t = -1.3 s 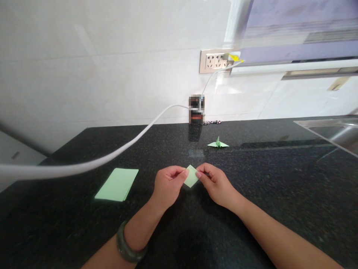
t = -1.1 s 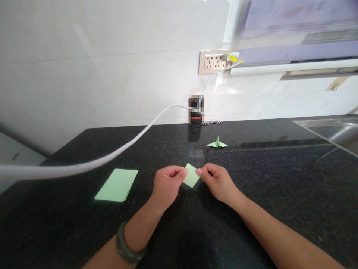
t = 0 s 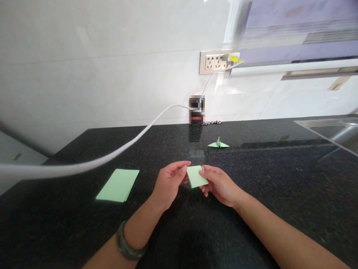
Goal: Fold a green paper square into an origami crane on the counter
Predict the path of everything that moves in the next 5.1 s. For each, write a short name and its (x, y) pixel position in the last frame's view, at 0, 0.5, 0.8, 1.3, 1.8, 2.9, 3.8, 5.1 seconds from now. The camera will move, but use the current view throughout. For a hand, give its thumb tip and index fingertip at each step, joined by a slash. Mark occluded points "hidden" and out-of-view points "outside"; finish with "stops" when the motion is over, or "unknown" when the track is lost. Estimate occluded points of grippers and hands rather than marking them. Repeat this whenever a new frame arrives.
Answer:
folded green origami paper: (197, 176) (198, 176) (197, 176) (193, 180) (194, 180) (190, 182) (187, 186) (191, 185)
left hand: (187, 168)/(190, 164) (189, 172)/(193, 165) (190, 173)/(193, 165) (190, 174)/(193, 174) (190, 175)/(194, 175) (189, 173)/(191, 175) (189, 173)/(190, 174) (193, 175)/(191, 178)
right hand: (199, 171)/(197, 176) (200, 170)/(197, 173) (200, 170)/(197, 173) (198, 181)/(197, 160) (198, 173)/(198, 175) (205, 177)/(195, 170) (204, 194)/(192, 184) (203, 183)/(195, 177)

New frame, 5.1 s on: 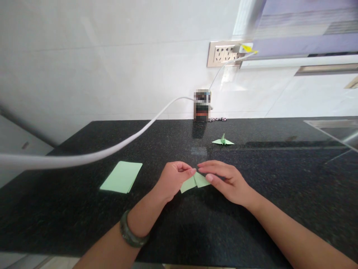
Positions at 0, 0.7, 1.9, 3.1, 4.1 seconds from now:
folded green origami paper: (195, 180) (195, 185) (197, 185) (189, 169) (201, 172)
left hand: (198, 170)/(195, 173) (199, 172)/(196, 176) (197, 172)/(198, 181) (188, 160)/(188, 165) (196, 167)/(195, 172)
right hand: (207, 178)/(199, 172) (202, 177)/(201, 183) (202, 179)/(206, 185) (215, 164)/(212, 168) (211, 163)/(207, 166)

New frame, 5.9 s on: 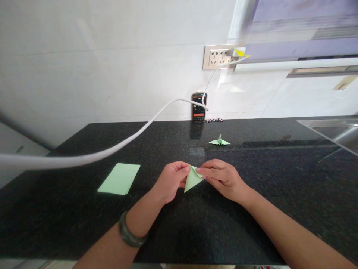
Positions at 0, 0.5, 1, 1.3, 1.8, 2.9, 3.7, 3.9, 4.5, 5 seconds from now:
folded green origami paper: (194, 178) (192, 178) (191, 178) (191, 178) (191, 180) (197, 182) (190, 174) (193, 176) (194, 169) (201, 171)
left hand: (192, 168)/(193, 170) (191, 168)/(192, 170) (191, 167)/(192, 169) (191, 167)/(192, 169) (194, 168)/(191, 172) (197, 173)/(197, 177) (187, 163)/(188, 168) (192, 166)/(192, 170) (188, 162)/(186, 166) (196, 170)/(195, 174)
right hand: (206, 177)/(195, 171) (206, 181)/(194, 176) (204, 183)/(194, 177) (205, 182)/(194, 178) (202, 185)/(193, 180) (199, 174)/(199, 181) (209, 169)/(208, 174) (200, 174)/(200, 172) (199, 173)/(200, 178) (201, 170)/(203, 176)

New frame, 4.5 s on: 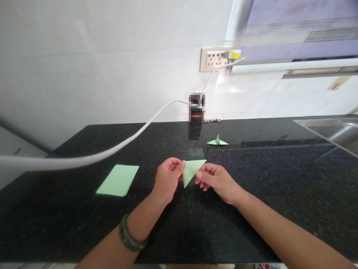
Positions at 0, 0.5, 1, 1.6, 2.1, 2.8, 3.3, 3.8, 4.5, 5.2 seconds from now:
folded green origami paper: (191, 170) (198, 171) (199, 170) (203, 164) (204, 161) (194, 179) (193, 170) (192, 174) (194, 173) (193, 171)
left hand: (185, 163)/(184, 167) (194, 170)/(193, 175) (195, 170)/(195, 175) (199, 175)/(198, 181) (198, 175)/(192, 187) (192, 169)/(191, 174) (187, 163)/(190, 167) (188, 165)/(191, 170) (187, 164)/(189, 171) (187, 163)/(187, 171)
right hand: (197, 173)/(198, 178) (199, 170)/(200, 176) (200, 170)/(199, 175) (203, 165)/(206, 174) (204, 163)/(207, 172) (202, 166)/(202, 176) (203, 168)/(199, 174) (200, 173)/(197, 174) (197, 178)/(197, 176) (198, 173)/(196, 176)

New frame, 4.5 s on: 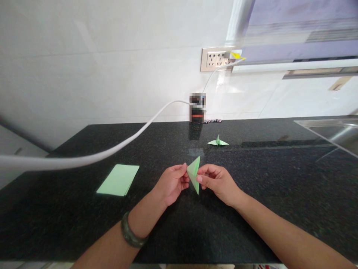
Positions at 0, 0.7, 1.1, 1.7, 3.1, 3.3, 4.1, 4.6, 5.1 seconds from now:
folded green origami paper: (194, 174) (193, 172) (202, 176) (203, 180) (193, 173) (194, 172) (196, 160) (193, 168) (195, 169)
left hand: (188, 164)/(189, 172) (187, 164)/(188, 172) (193, 169)/(196, 171) (197, 171)/(198, 182) (176, 156)/(179, 163) (180, 159)/(182, 165) (189, 166)/(189, 166) (190, 165)/(193, 171) (189, 164)/(195, 169)
right hand: (198, 178)/(197, 177) (198, 174)/(196, 176) (200, 175)/(200, 176) (203, 178)/(201, 178) (194, 173)/(193, 157) (191, 174)/(189, 165) (204, 166)/(203, 166) (200, 176)/(202, 173) (203, 174)/(199, 167)

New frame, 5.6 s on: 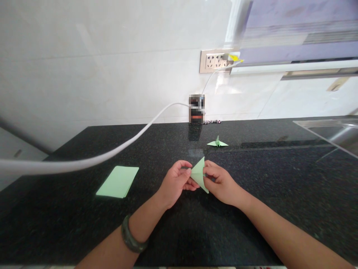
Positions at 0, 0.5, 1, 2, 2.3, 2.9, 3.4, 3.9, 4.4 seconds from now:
folded green origami paper: (199, 174) (201, 177) (194, 166) (200, 173) (200, 173) (199, 174) (198, 177) (200, 175) (202, 173)
left hand: (192, 169)/(194, 169) (204, 189)/(203, 175) (197, 174)/(196, 172) (202, 180)/(199, 183) (202, 180)/(199, 183) (201, 179)/(199, 180) (197, 175)/(191, 182) (193, 169)/(198, 181) (200, 181)/(199, 189)
right hand: (204, 178)/(199, 185) (200, 178)/(198, 184) (202, 174)/(201, 167) (204, 169)/(205, 177) (204, 168)/(205, 178) (204, 169)/(204, 178) (202, 173)/(205, 183) (203, 170)/(206, 179) (205, 167)/(207, 178)

